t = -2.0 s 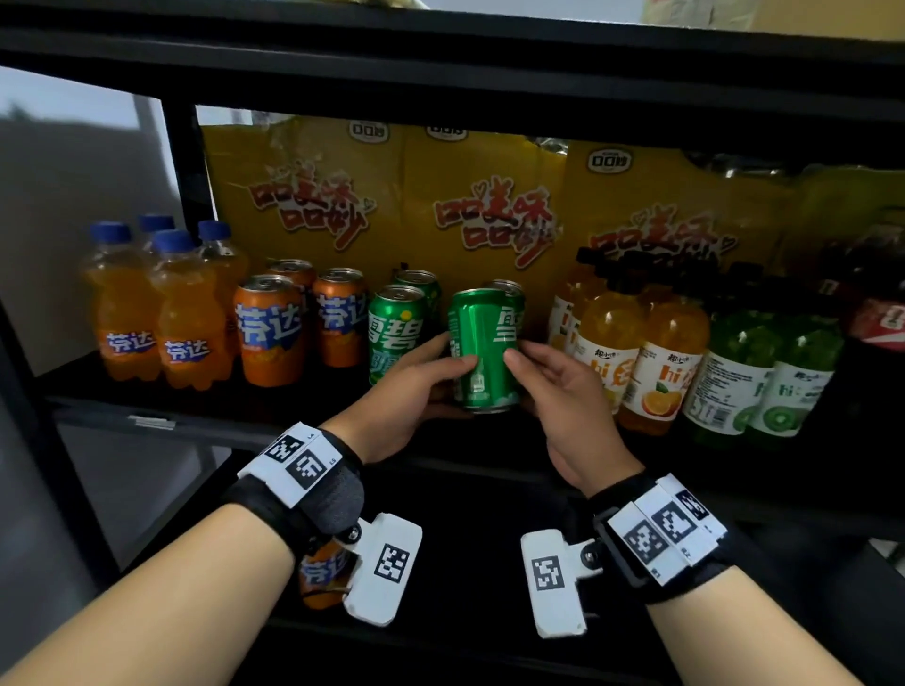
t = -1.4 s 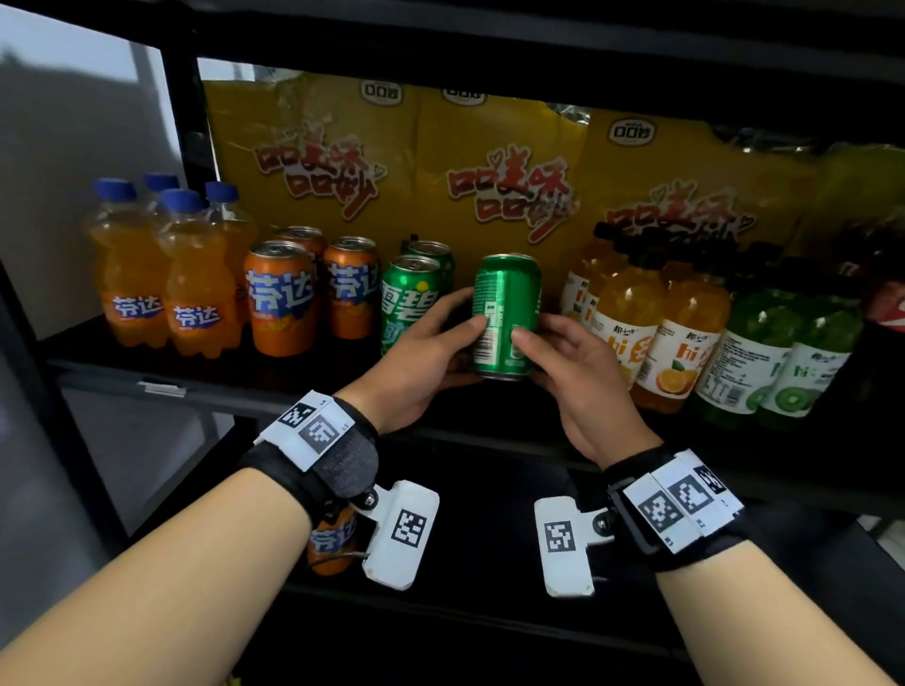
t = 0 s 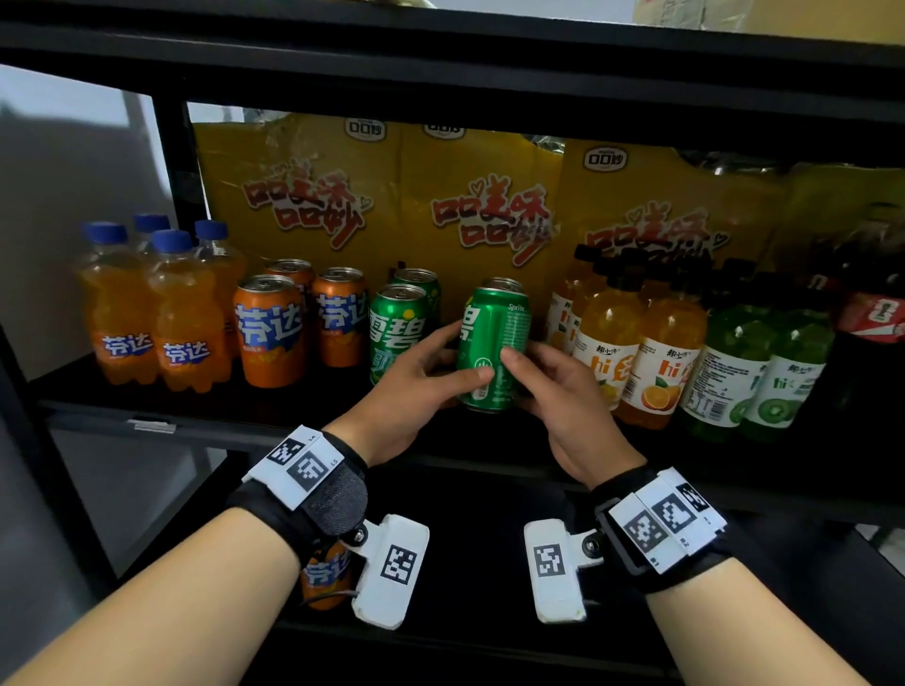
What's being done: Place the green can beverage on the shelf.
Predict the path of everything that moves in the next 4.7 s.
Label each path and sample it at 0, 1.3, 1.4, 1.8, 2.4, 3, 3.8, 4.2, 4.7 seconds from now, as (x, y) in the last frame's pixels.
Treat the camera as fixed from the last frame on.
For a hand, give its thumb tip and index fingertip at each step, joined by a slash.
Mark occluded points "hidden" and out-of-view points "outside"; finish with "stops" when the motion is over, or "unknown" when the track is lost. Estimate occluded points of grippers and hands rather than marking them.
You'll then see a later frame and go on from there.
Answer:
green Sprite can: (492, 349) (493, 342) (496, 342) (490, 350) (511, 351) (492, 357) (491, 329) (457, 350) (454, 361)
left hand: (486, 371)/(480, 323) (484, 364)/(480, 332) (478, 366)/(480, 332) (497, 360)/(484, 332) (492, 342)/(501, 351) (493, 351)/(483, 343) (450, 362)/(438, 293) (412, 340)/(376, 306) (418, 353)/(385, 315)
right hand: (508, 351)/(499, 335) (515, 346)/(517, 325) (520, 346)/(518, 327) (508, 346)/(503, 338) (526, 308)/(507, 347) (518, 299)/(508, 319) (466, 345)/(511, 275) (442, 336)/(472, 300) (500, 261)/(512, 258)

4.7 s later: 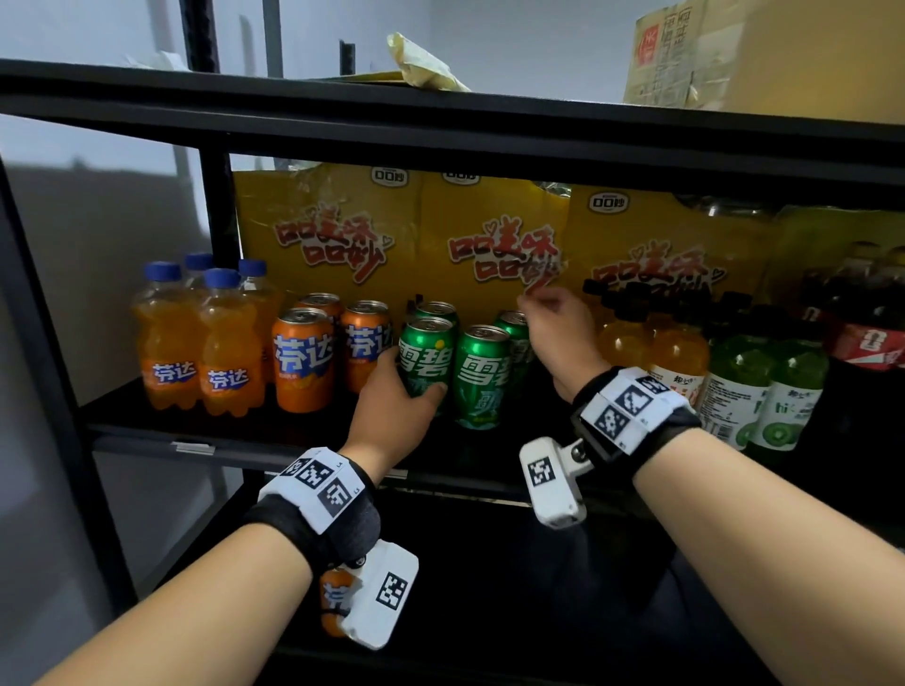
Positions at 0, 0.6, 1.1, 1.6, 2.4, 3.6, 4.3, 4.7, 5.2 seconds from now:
green Sprite can: (515, 347) (536, 323) (562, 330) (531, 364) (521, 361) (493, 368) (501, 359) (508, 348) (530, 338)
left hand: (441, 380)/(409, 345) (418, 351)/(375, 314) (533, 323)/(520, 298) (530, 366)/(502, 326) (507, 365)/(512, 338) (496, 370)/(483, 337) (512, 376)/(484, 339) (495, 358)/(515, 342) (481, 273)/(530, 336)
right hand: (517, 295)/(527, 291) (505, 295)/(526, 280) (539, 254)/(535, 267) (499, 338)/(518, 316) (509, 324)/(520, 319) (482, 327)/(486, 316) (490, 330)/(492, 318) (499, 309)/(503, 317) (558, 265)/(515, 343)

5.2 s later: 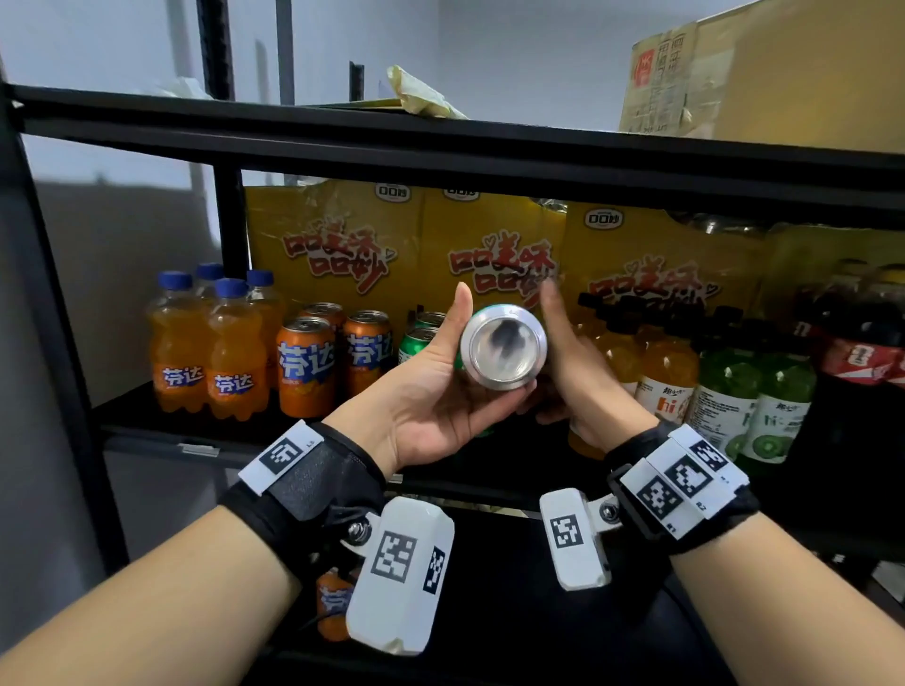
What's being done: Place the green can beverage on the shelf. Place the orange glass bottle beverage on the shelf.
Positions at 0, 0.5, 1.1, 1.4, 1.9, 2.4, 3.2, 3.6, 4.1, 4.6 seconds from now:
green Sprite can: (502, 345) (515, 343) (494, 355) (488, 354) (480, 403) (480, 389) (476, 384) (475, 384) (470, 377) (470, 377)
yellow-orange juice bottle with black cap: (618, 361) (618, 361) (618, 361) (618, 361) (618, 361) (618, 361) (618, 361) (618, 361) (618, 361) (604, 386)
left hand: (470, 286)/(520, 345) (501, 295)/(525, 338) (506, 403)/(486, 300) (501, 402)/(472, 298) (435, 411)/(424, 334) (438, 373)/(408, 329) (445, 359)/(427, 328) (443, 363)/(423, 334) (420, 413)/(398, 370) (498, 443)/(483, 405)
right hand: (546, 279)/(507, 353) (560, 278)/(490, 358) (476, 397)/(514, 315) (464, 390)/(510, 317) (450, 394)/(489, 356) (452, 383)/(495, 349) (485, 314)/(478, 339) (485, 311)/(493, 338) (480, 391)/(502, 380) (576, 444)/(590, 434)

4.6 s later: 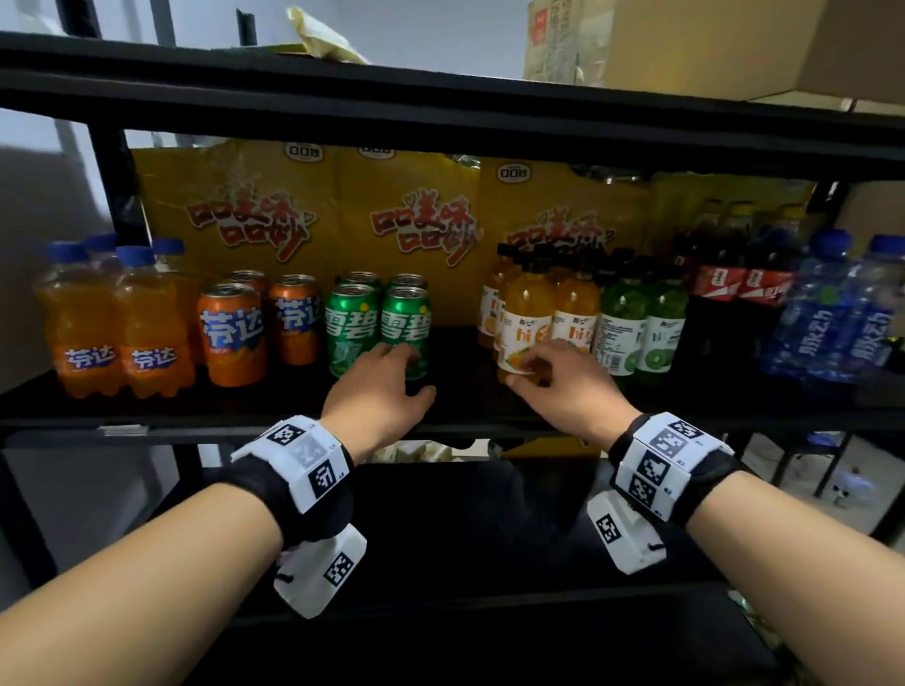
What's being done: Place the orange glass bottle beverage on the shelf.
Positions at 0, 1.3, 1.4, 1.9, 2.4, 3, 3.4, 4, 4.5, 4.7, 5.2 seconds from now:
yellow-orange juice bottle with black cap: (525, 322) (502, 316) (500, 313) (504, 316) (505, 314) (502, 323) (463, 329) (465, 331) (483, 329) stops
orange juice bottle with black cap: (574, 314) (574, 314) (574, 314) (574, 314) (574, 314) (574, 314) (574, 314) (561, 326) (552, 332) stops
left hand: (436, 383)/(419, 353) (495, 316)/(502, 306) (501, 321)/(492, 302) (501, 330)/(507, 315) (495, 329)/(489, 302) (524, 350)/(488, 311) (491, 354)/(446, 305) (488, 345)/(433, 325) (596, 339)/(557, 312) (591, 326)/(572, 308) (573, 321)/(579, 329)
right hand: (505, 376)/(516, 367) (506, 353)/(521, 319) (504, 349)/(521, 321) (515, 347)/(529, 325) (516, 346)/(528, 324) (507, 367)/(511, 317) (550, 315)/(555, 290) (567, 272)/(561, 239) (577, 260)/(571, 238) (566, 276)/(580, 238) (578, 271)/(556, 296)

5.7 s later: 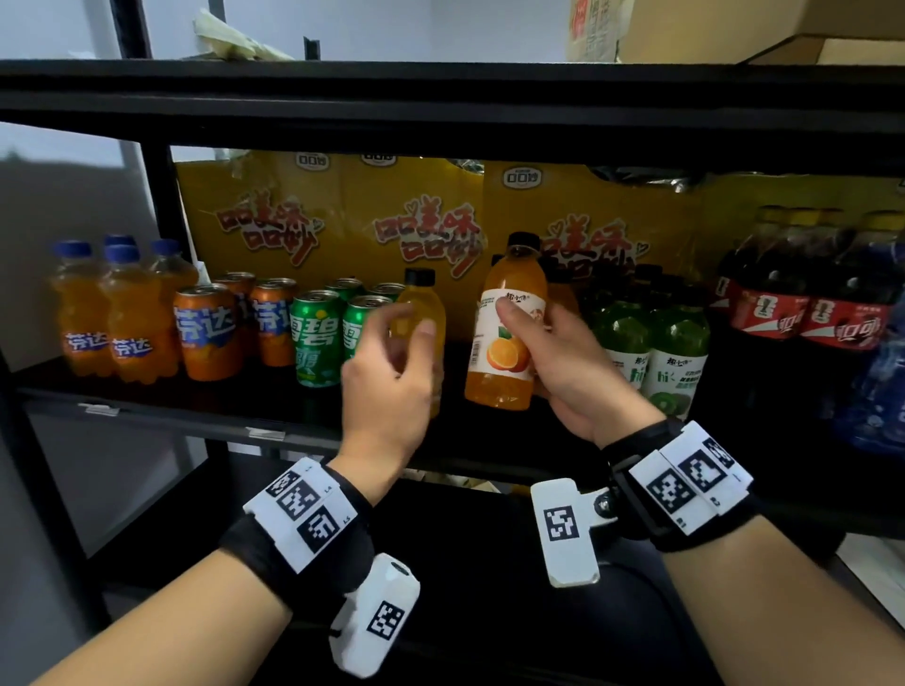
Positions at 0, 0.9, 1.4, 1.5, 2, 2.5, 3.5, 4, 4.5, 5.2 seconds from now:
yellow-orange juice bottle with black cap: (419, 339) (368, 374) (298, 541) (309, 558) (330, 539) (328, 538) (329, 553) (329, 562) stops
orange juice bottle with black cap: (506, 325) (422, 387) (354, 541) (364, 550) (379, 545) (379, 543) (370, 560) stops
yellow-orange juice bottle with black cap: (503, 332) (503, 332) (503, 332) (503, 332) (503, 332) (503, 332) (503, 332) (503, 332) (497, 328) (479, 344)
left hand: (426, 319)/(421, 313) (387, 372)/(368, 354) (329, 544)/(295, 513) (337, 564)/(303, 526) (346, 551)/(326, 512) (342, 546)/(303, 500) (420, 405)/(416, 384) (472, 380)/(466, 358) (487, 372)/(453, 323) (482, 374)/(482, 345)
right hand: (497, 299)/(500, 302) (421, 365)/(428, 335) (334, 556)/(358, 495) (341, 566)/(366, 515) (361, 565)/(383, 517) (358, 542)/(387, 484) (466, 373)/(475, 359) (504, 310)/(520, 276) (486, 270)/(493, 243) (470, 339)/(486, 327)

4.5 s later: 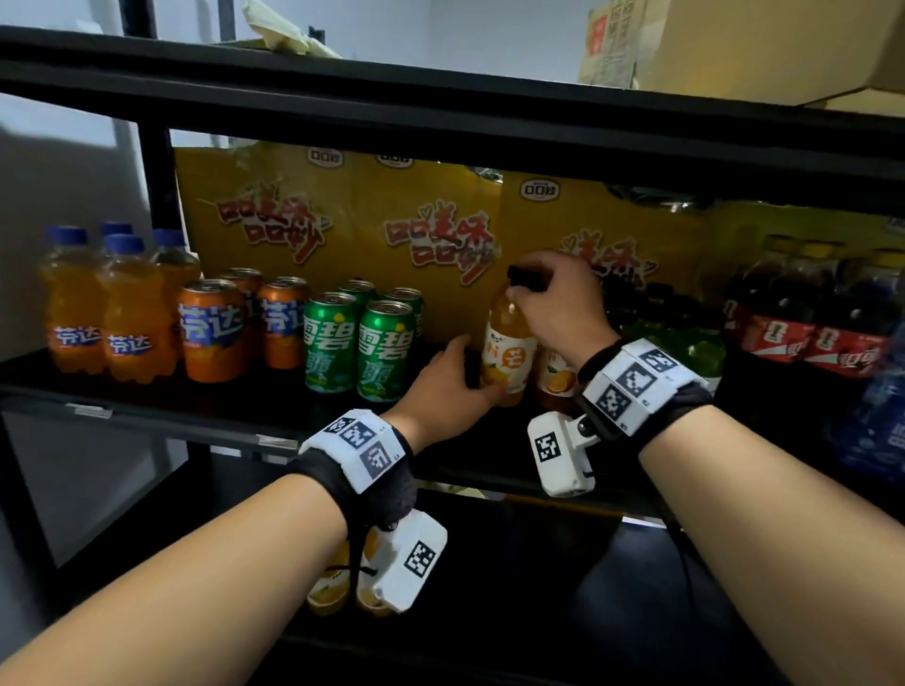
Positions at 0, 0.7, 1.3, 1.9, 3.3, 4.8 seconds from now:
yellow-orange juice bottle with black cap: (511, 339) (495, 355) (493, 351) (496, 351) (501, 346) (486, 347)
left hand: (506, 385)/(469, 333) (509, 389)/(503, 358) (497, 378)/(499, 355) (482, 365)/(499, 359) (489, 377)/(486, 337) (506, 348)/(514, 350)
right hand: (510, 283)/(515, 256) (495, 352)/(508, 340) (502, 361)/(513, 348) (514, 356)/(525, 350) (510, 360)/(514, 351) (505, 335)/(500, 333)

